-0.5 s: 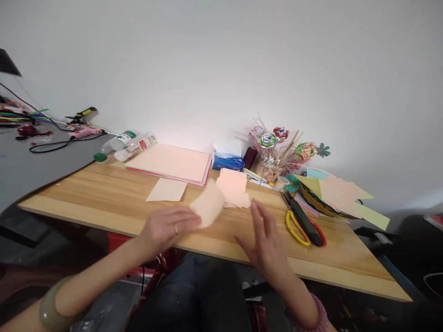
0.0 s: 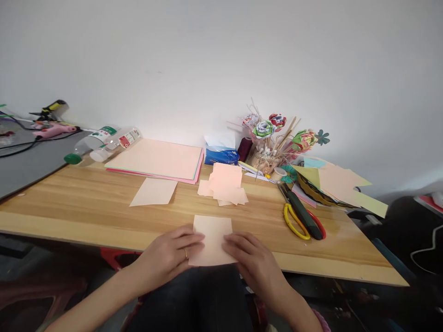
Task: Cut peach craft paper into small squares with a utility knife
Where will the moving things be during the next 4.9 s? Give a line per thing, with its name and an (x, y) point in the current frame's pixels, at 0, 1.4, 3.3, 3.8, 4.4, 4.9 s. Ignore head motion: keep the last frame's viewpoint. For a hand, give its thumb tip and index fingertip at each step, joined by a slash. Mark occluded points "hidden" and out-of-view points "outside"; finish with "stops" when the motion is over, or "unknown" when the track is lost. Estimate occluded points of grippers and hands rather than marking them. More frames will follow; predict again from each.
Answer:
small peach paper sheet: (212, 241) (215, 230) hidden hidden (218, 229) (221, 227)
left hand: (197, 260)/(206, 250) (198, 228)/(199, 229) unknown
right hand: (238, 255)/(223, 249) (235, 233)/(228, 235) unknown

